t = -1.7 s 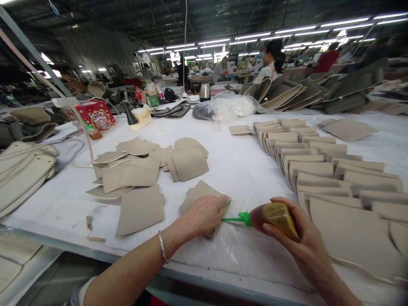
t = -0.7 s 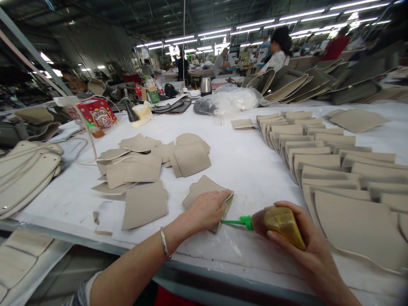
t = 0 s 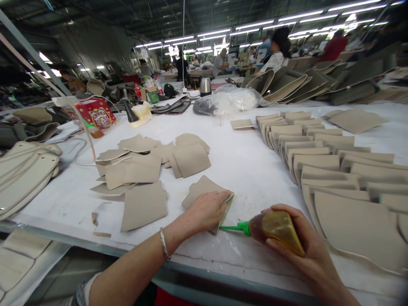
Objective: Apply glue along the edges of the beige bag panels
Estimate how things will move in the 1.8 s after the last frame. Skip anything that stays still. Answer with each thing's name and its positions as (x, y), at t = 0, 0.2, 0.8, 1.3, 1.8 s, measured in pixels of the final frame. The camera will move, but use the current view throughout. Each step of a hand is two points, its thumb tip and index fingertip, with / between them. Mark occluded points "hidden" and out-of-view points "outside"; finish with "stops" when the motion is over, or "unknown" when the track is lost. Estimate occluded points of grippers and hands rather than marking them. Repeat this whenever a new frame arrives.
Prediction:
amber glue bottle with green nozzle: (273, 229) (278, 219) (272, 222) (280, 211) (283, 208)
right hand: (268, 231)/(274, 209) (271, 224)/(281, 204) (266, 227)/(273, 207) (270, 214)/(282, 195) (272, 209)/(289, 193)

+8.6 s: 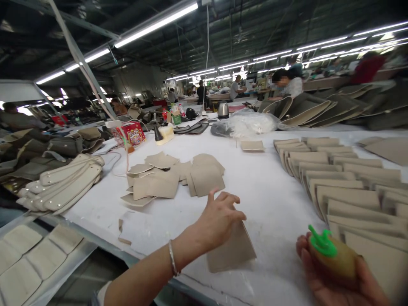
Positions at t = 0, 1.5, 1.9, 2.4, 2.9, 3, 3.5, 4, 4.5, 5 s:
amber glue bottle with green nozzle: (333, 258) (314, 257) (293, 242) (290, 239) (287, 231) (285, 234) (287, 234) (287, 231) (285, 239) (284, 243)
beige bag panel: (231, 245) (216, 219) stops
left hand: (227, 219)/(245, 221) (226, 224)/(236, 221) (226, 227)/(239, 220) (226, 228)/(239, 220) (227, 229)/(238, 221) stops
right hand: (349, 251)/(321, 241) (314, 254)/(316, 238) (284, 242)/(300, 225) (279, 240)/(296, 222) (277, 234)/(292, 217) (276, 236)/(291, 219) (274, 232)/(289, 219) (276, 230)/(292, 217) (275, 235)/(287, 223) (276, 242)/(286, 227)

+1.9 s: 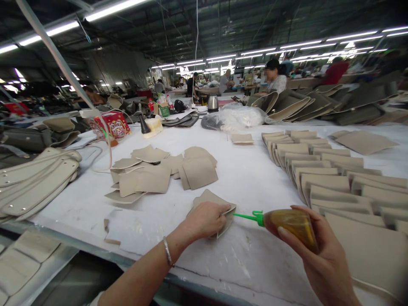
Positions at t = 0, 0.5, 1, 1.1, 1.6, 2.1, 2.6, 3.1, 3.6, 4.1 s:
amber glue bottle with green nozzle: (287, 226) (282, 223) (281, 216) (279, 219) (281, 219) (281, 217) (279, 223) (278, 228) (276, 237) (277, 240)
right hand: (279, 227)/(292, 210) (274, 225)/(287, 208) (272, 220)/(284, 203) (272, 221)/(283, 204) (270, 218)/(282, 205) (271, 216)/(284, 203) (271, 221)/(280, 208) (271, 227)/(279, 213) (268, 237)/(276, 219) (272, 242)/(277, 222)

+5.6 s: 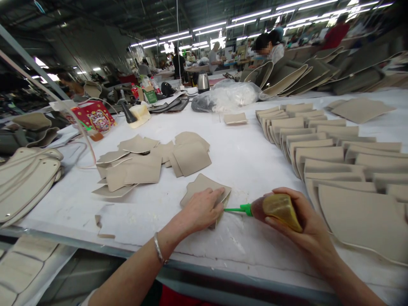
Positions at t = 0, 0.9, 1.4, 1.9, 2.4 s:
amber glue bottle with green nozzle: (274, 209) (277, 205) (269, 221) (271, 225) (293, 219)
right hand: (268, 215)/(275, 196) (269, 208)/(278, 190) (264, 221)/(270, 204) (266, 225)/(270, 209) (296, 210)/(282, 204)

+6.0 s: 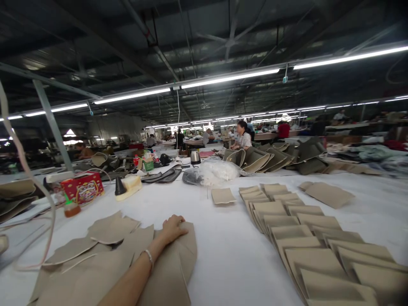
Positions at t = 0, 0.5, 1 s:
beige bag panel: (180, 237) (188, 233) outside
left hand: (185, 232)/(185, 224) (201, 233)/(205, 238) outside

